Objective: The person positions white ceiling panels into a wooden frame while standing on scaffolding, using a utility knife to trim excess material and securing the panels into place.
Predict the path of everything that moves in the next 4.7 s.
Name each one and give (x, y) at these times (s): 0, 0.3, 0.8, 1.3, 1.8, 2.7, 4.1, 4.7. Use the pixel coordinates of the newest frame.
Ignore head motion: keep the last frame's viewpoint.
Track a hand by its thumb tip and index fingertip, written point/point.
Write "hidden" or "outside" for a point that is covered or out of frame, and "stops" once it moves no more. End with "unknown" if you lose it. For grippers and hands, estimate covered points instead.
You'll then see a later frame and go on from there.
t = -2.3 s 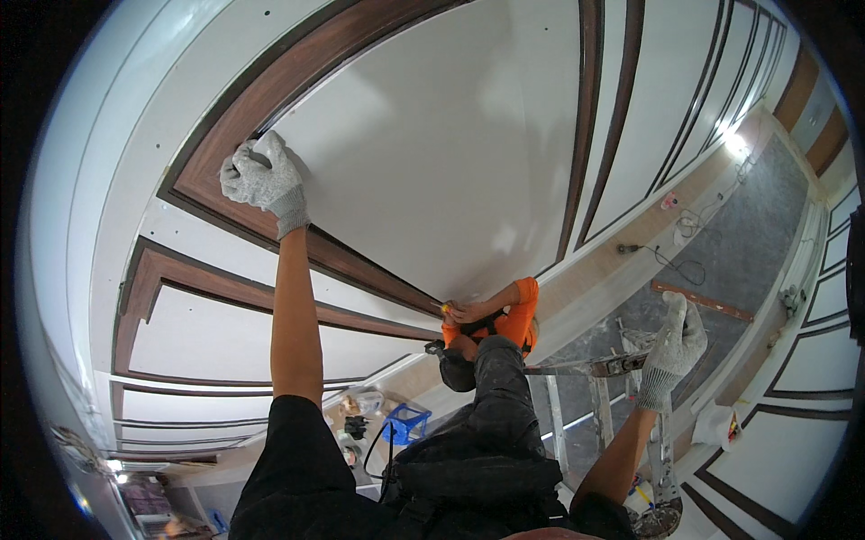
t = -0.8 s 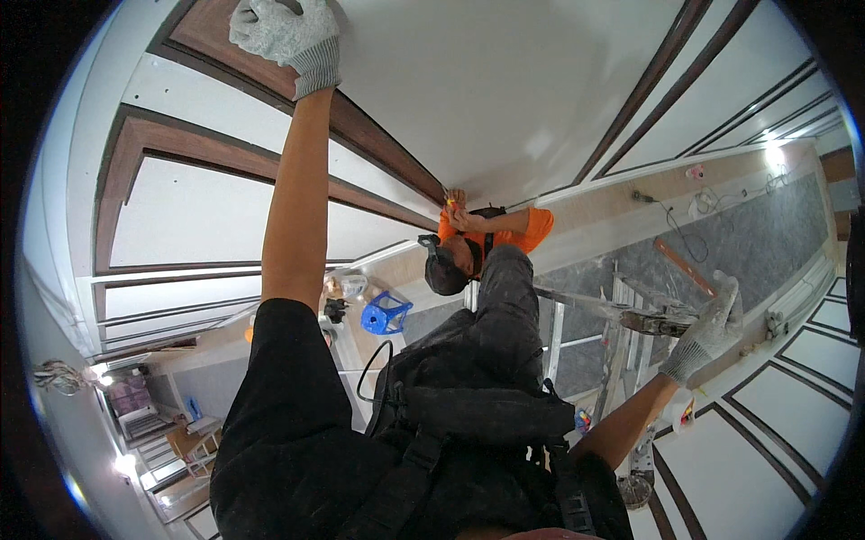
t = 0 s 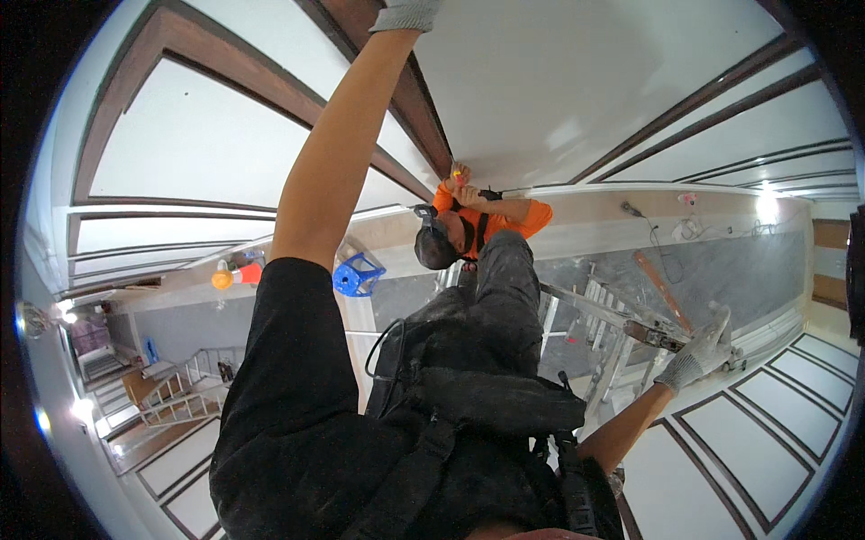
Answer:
large white panel: (554, 67) (543, 58) (533, 54) (531, 58) (550, 42) (558, 21) (552, 23) (550, 33)

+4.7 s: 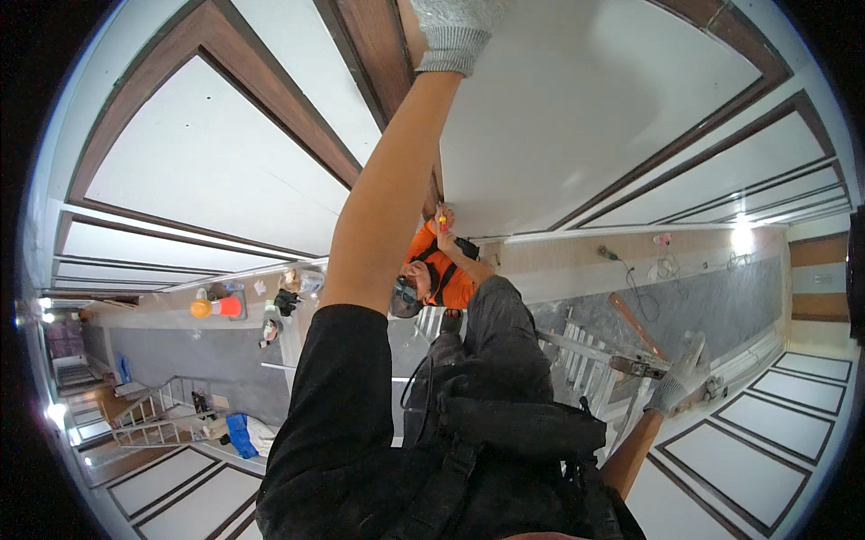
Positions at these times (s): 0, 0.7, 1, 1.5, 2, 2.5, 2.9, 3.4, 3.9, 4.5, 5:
large white panel: (561, 108) (565, 112) (569, 115) (567, 114) (569, 110) (568, 121) (565, 131) (563, 136) (560, 137) (557, 139) (554, 141)

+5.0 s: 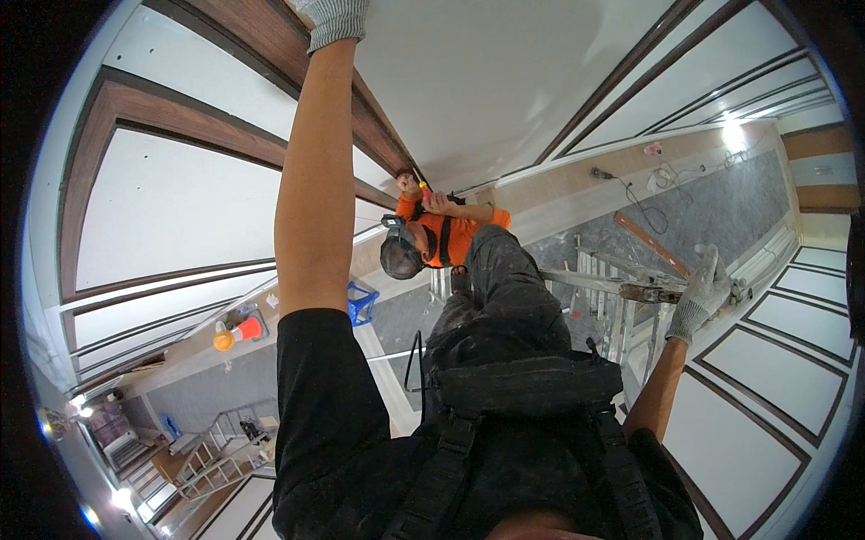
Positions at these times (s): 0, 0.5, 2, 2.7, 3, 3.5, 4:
large white panel: (487, 67) (488, 70) (493, 66) (485, 34) (477, 39) (498, 44) (490, 46)

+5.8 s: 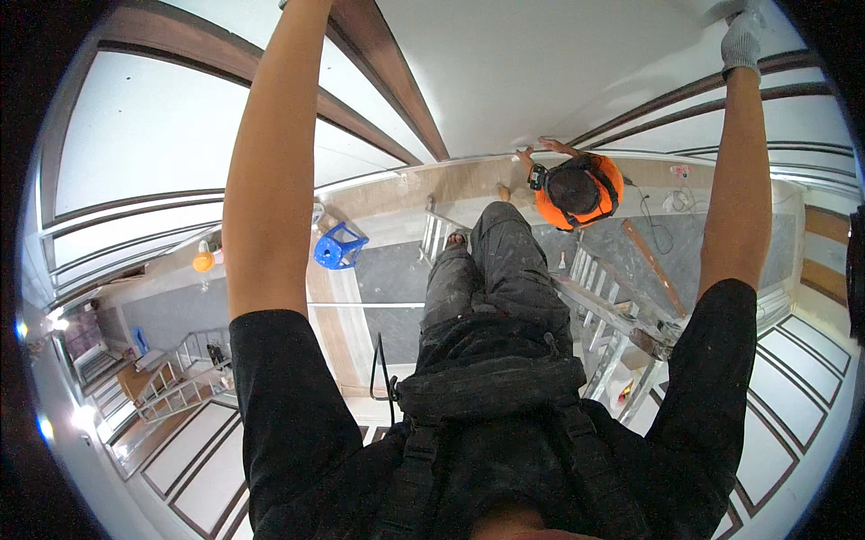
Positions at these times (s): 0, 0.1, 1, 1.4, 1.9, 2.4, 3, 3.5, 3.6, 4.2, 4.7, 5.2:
large white panel: (541, 54) (542, 53) (528, 62) (526, 41) outside outside outside outside outside outside outside outside

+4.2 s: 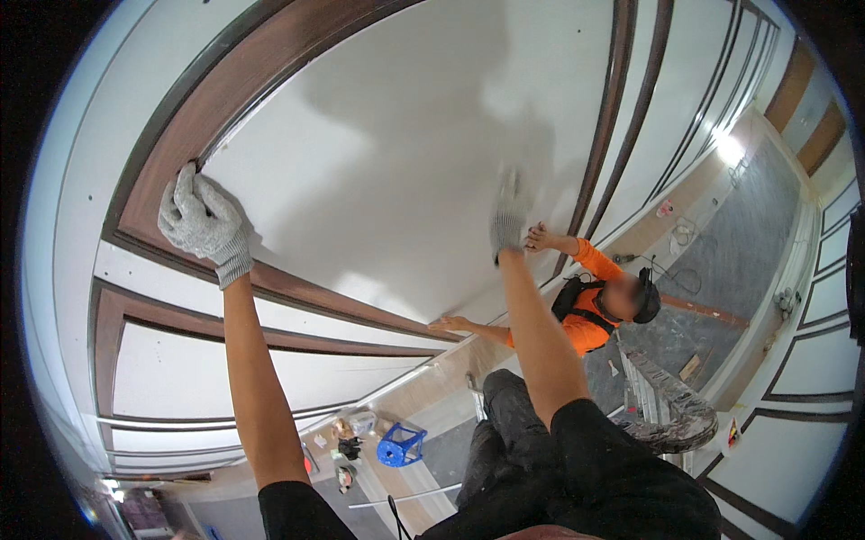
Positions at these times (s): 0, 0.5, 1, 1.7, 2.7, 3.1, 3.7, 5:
large white panel: (412, 169) (453, 151) (450, 159) (423, 174) (434, 189) (467, 179) (447, 164) (462, 153)
left hand: (204, 170)/(193, 156) (203, 167)/(193, 154) (199, 175)/(188, 161) (202, 166)/(189, 161) (215, 153)/(204, 159) (206, 152)/(201, 163) (206, 165)/(192, 164) (195, 201)/(177, 191)
right hand: (505, 182)/(521, 163) (547, 321)/(541, 325) (521, 345)/(518, 351) (529, 350)/(525, 356) (520, 365)/(516, 369) (499, 340)/(499, 341) (482, 333)/(481, 337) (501, 68)/(522, 36)

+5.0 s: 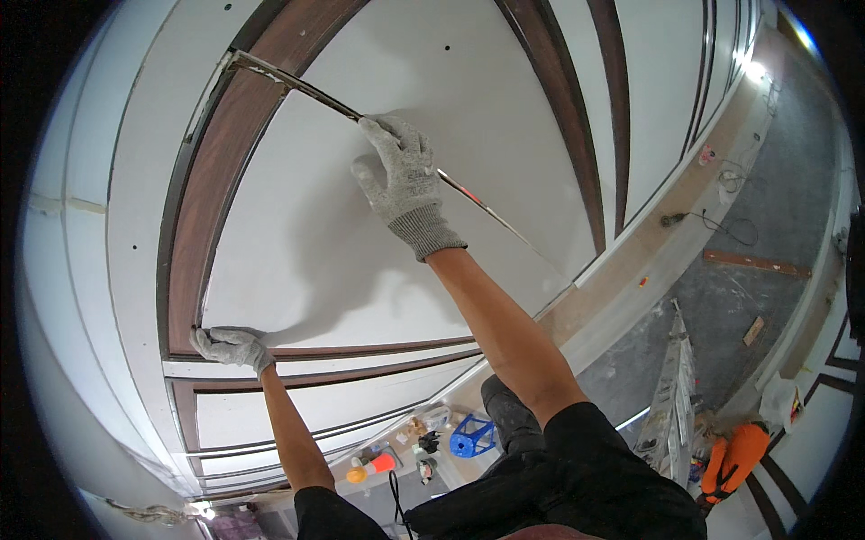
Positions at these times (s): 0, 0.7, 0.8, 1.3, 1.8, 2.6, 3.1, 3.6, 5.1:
large white panel: (372, 250) (327, 289) (312, 296) (303, 305) (314, 300) (355, 269) (370, 253) (374, 263) (297, 334)
left hand: (212, 331)/(199, 328) (228, 309)/(200, 339) (230, 303)/(200, 334) (220, 309)/(199, 324) (218, 301)/(200, 310) (215, 308)/(202, 311) (212, 287)/(197, 290) (207, 313)/(193, 314) (215, 306)/(197, 314)
right hand: (366, 167)/(372, 122) (354, 123)/(382, 87) (336, 128)/(361, 83) (302, 163)/(283, 123) (286, 166)/(280, 126) (481, 283)/(490, 270) (580, 324)/(585, 320) (643, 260)/(655, 257) (238, 286)/(220, 272)

